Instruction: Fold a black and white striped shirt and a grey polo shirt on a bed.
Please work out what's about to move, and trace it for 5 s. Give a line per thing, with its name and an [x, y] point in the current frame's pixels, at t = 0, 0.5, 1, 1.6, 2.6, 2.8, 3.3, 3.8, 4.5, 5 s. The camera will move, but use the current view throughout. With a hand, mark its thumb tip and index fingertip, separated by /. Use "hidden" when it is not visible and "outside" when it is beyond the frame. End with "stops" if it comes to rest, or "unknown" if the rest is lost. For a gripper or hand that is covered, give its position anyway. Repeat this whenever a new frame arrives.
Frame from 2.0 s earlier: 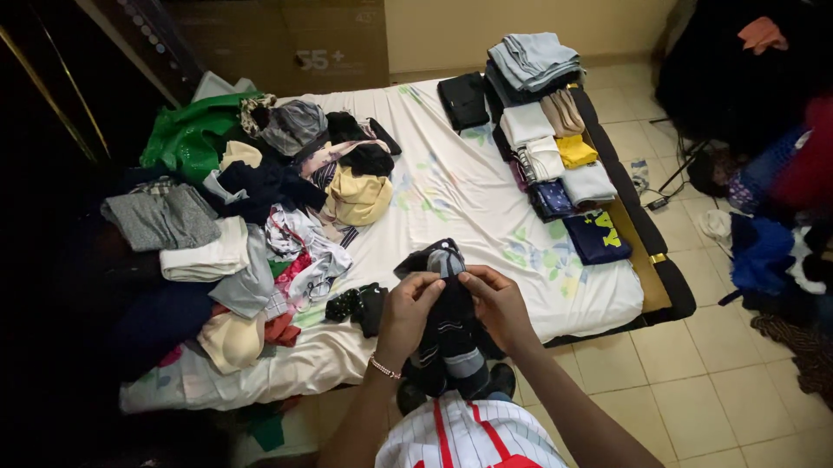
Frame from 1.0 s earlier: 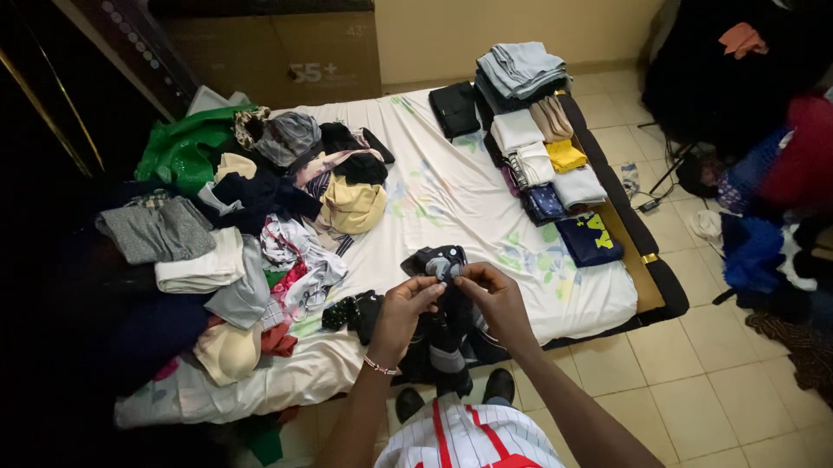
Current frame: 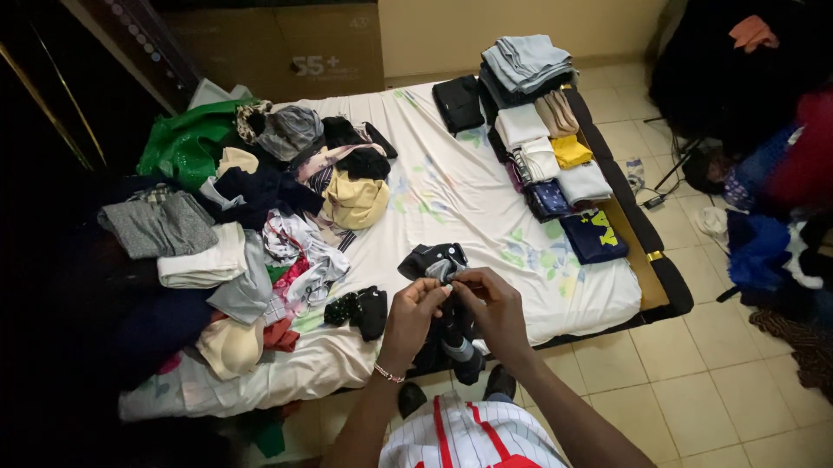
black, grey and white striped shirt: [450, 316] [448, 322] [450, 322] [449, 325] [449, 334] [449, 330] [448, 328] [447, 333] [449, 321] [457, 327]
left hand: [447, 289]/[449, 295] [446, 289]/[443, 296] [448, 292]/[452, 295] [445, 291]/[450, 295] [448, 301]/[451, 303] [446, 300]/[450, 300] [439, 287]/[449, 292] [442, 281]/[450, 296] [454, 308]/[441, 291] [428, 305]/[430, 304]
right hand: [458, 287]/[458, 279] [466, 284]/[465, 269] [462, 288]/[457, 288] [463, 290]/[455, 287] [464, 298]/[457, 299] [457, 300]/[455, 297] [450, 300]/[450, 290] [453, 295]/[455, 290] [469, 279]/[464, 279] [494, 272]/[482, 272]

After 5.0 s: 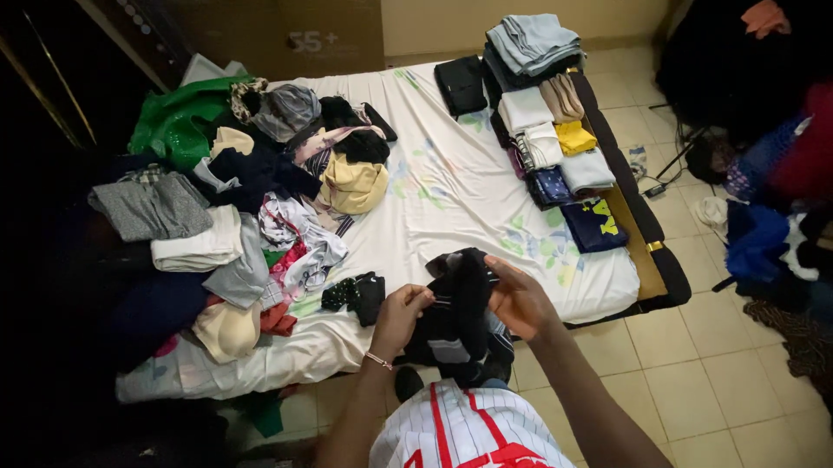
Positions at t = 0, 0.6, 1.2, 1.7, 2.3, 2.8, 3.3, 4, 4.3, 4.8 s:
black, grey and white striped shirt: [456, 316] [470, 299] [451, 317] [448, 307] [449, 315] [444, 325] [454, 320] [448, 323] [455, 330] [462, 314]
left hand: [428, 293]/[429, 292] [458, 290]/[454, 278] [455, 288]/[457, 287] [452, 282]/[457, 285] [450, 285]/[454, 286] [438, 290]/[444, 293] [432, 282]/[444, 294] [452, 277]/[452, 272] [449, 281]/[445, 279] [454, 298]/[462, 296]
right hand: [495, 262]/[482, 261] [511, 264]/[495, 259] [477, 281]/[480, 277] [470, 282]/[470, 280] [469, 286]/[462, 281] [456, 291]/[458, 285] [465, 281]/[463, 282] [466, 281]/[454, 276] [470, 275]/[460, 271] [477, 272]/[470, 269]

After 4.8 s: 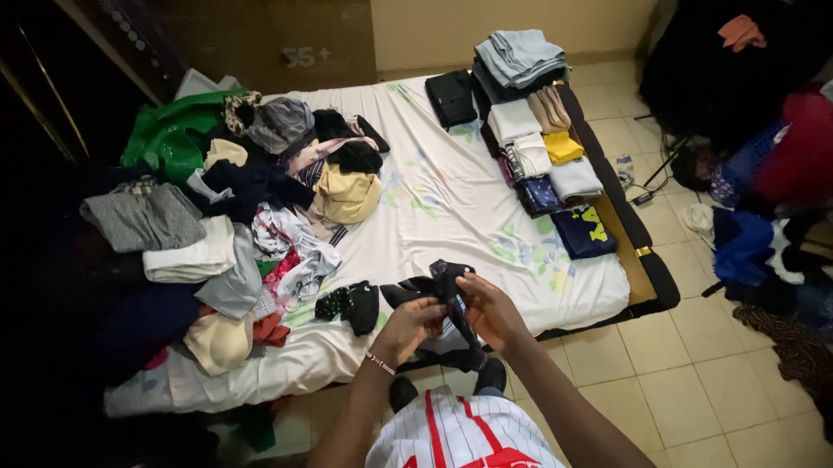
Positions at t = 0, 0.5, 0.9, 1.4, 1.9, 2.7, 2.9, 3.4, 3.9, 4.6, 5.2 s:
black, grey and white striped shirt: [449, 321] [443, 333] [446, 324] [445, 324] [440, 340] [436, 322] [431, 338] [441, 335] [437, 326] [436, 350] [446, 328]
left hand: [442, 305]/[450, 304] [436, 296]/[441, 294] [441, 294]/[446, 294] [438, 291]/[446, 293] [437, 299]/[444, 299] [438, 291]/[437, 284] [426, 294]/[431, 293] [429, 300]/[436, 300] [425, 304]/[429, 299] [430, 301]/[428, 286] [437, 299]/[442, 303]
right hand: [463, 279]/[457, 277] [462, 288]/[456, 289] [454, 292]/[452, 293] [452, 295]/[453, 287] [448, 301]/[449, 302] [446, 300]/[452, 308] [452, 297]/[440, 299] [463, 290]/[457, 295] [441, 320]/[445, 321] [452, 300]/[437, 307] [450, 292]/[443, 297]

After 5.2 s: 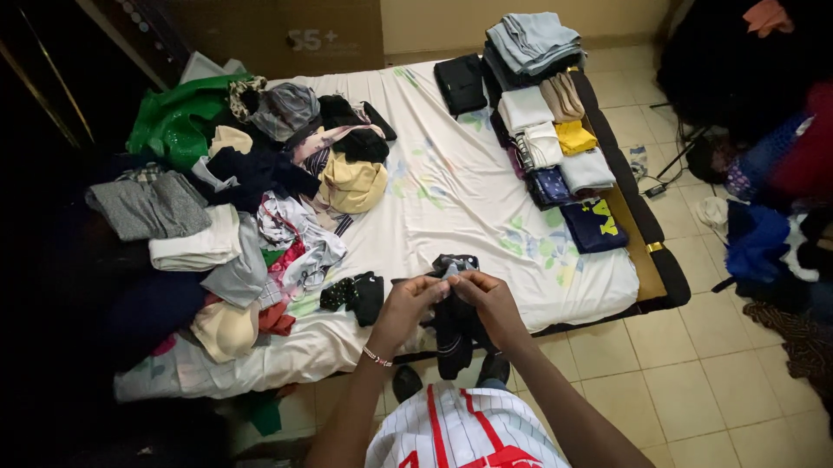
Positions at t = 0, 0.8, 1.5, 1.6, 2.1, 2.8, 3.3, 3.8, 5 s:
black, grey and white striped shirt: [452, 316] [437, 328] [446, 318] [446, 322] [443, 332] [449, 317] [446, 313] [448, 327] [443, 331]
left hand: [443, 287]/[448, 291] [441, 282]/[441, 290] [444, 285]/[448, 290] [445, 284]/[446, 294] [443, 286]/[452, 287] [447, 279]/[453, 279] [447, 277]/[450, 273] [449, 284]/[451, 271] [437, 275]/[441, 278]
right hand: [456, 280]/[449, 285] [456, 285]/[459, 271] [454, 287]/[458, 266] [454, 289]/[461, 260] [452, 290]/[454, 281] [464, 280]/[462, 280] [460, 276]/[458, 274] [469, 272]/[466, 272] [443, 305]/[458, 284]

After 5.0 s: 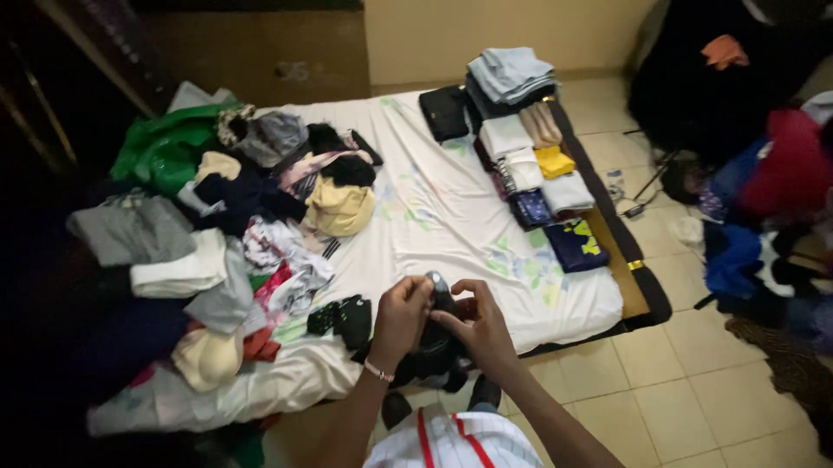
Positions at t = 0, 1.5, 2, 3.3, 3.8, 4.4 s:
left hand: [432, 285]/[436, 287] [418, 325]/[419, 330] [433, 308]/[441, 313] [431, 302]/[441, 302] [435, 309]/[446, 309] [429, 303]/[439, 303]
right hand: [438, 314]/[453, 294] [481, 290]/[462, 286] [461, 308]/[455, 305] [451, 298]/[443, 300] [453, 305]/[443, 305] [439, 309]/[440, 300]

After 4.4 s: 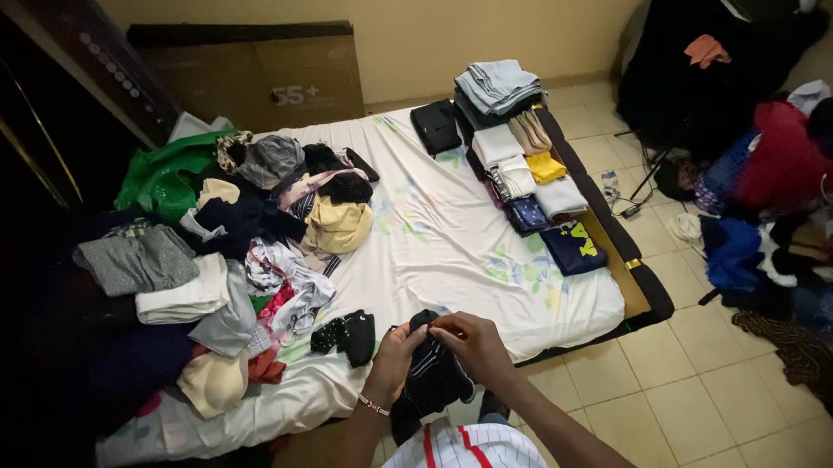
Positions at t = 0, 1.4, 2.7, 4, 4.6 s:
black, grey and white striped shirt: [429, 371] [449, 352] [442, 341] [526, 314] [509, 348]
left hand: [425, 328]/[435, 327] [441, 335]/[443, 335] [415, 274]/[416, 278] [461, 284]/[460, 281] [425, 371]/[403, 364]
right hand: [436, 333]/[435, 324] [470, 312]/[458, 320] [477, 323]/[485, 298] [562, 271]/[545, 241] [601, 247]/[593, 241]

